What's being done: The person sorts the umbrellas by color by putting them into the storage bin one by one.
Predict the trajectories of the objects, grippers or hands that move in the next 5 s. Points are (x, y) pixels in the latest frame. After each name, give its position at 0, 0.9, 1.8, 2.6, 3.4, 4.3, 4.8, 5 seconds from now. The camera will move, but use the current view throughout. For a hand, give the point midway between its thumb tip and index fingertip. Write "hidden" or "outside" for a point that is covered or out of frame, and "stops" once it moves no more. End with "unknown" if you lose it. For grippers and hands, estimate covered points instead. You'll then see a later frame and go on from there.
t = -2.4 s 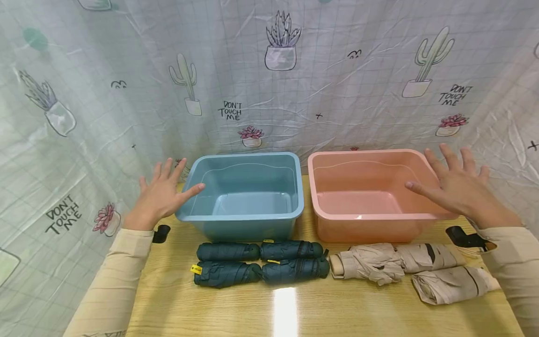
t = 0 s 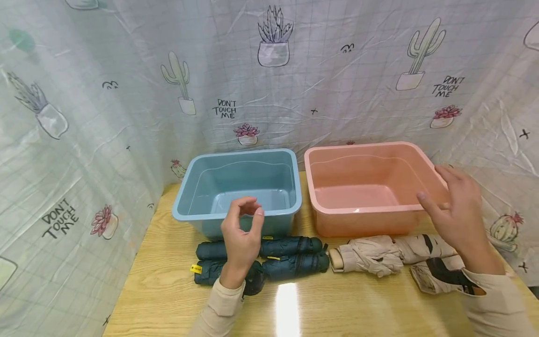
left hand: (256, 205) (316, 215) (317, 198) (314, 192) stops
right hand: (427, 179) (460, 201) (451, 208) (453, 230) (443, 241) (444, 247) (447, 237) (450, 230)

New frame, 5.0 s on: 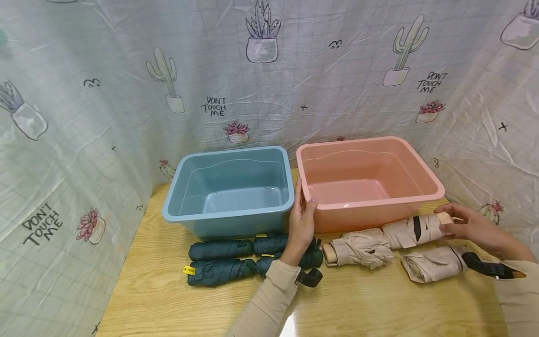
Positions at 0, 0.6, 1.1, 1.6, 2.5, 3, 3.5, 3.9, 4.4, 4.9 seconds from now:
beige folded umbrella with black patch: (416, 230) (416, 229) (420, 227) (428, 222) (432, 217) (427, 210) (418, 192) (402, 173) (365, 161) (339, 166)
right hand: (436, 220) (439, 217) (442, 212) (451, 205) (463, 198) (464, 188) (454, 172) (434, 153) (385, 139) (347, 145)

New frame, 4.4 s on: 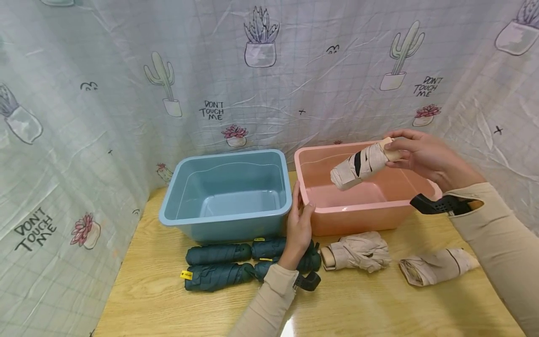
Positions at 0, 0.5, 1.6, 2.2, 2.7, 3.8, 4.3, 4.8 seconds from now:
beige folded umbrella with black patch: (363, 164) (337, 169) (322, 178) (324, 178) (328, 179) (334, 192) stops
right hand: (382, 142) (345, 148) (330, 165) (336, 165) (339, 166) (353, 155) (368, 158) (416, 168)

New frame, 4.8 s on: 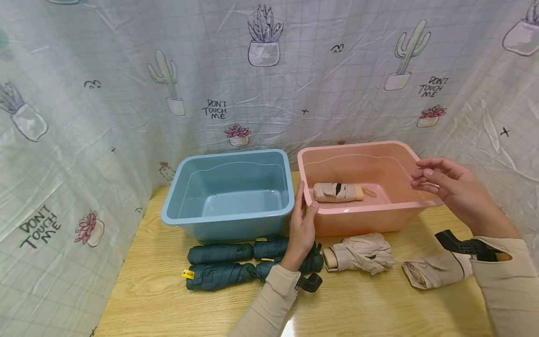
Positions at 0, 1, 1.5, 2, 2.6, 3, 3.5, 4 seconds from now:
right hand: (421, 170) (469, 230) unknown

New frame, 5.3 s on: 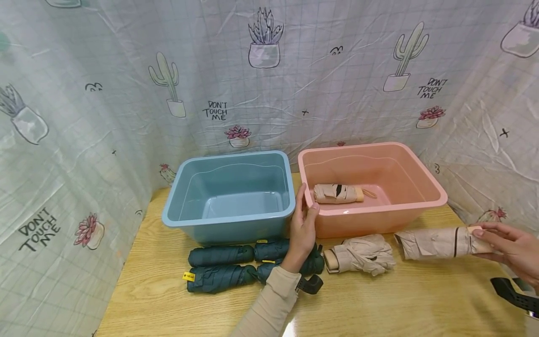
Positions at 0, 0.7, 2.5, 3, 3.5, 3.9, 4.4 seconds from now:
beige folded umbrella with thin black stripe: (444, 242) hidden (418, 196) (400, 182) (383, 168) (367, 163) (356, 163)

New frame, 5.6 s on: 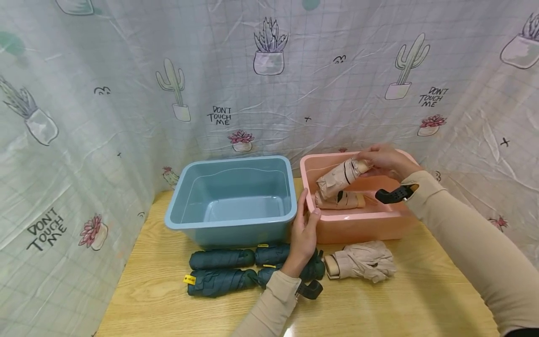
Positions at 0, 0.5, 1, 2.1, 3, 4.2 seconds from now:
beige folded umbrella with thin black stripe: (343, 176) (337, 179) (338, 181) (347, 189) stops
right hand: (354, 157) (349, 163) (353, 166) (364, 166) (378, 167) (414, 227)

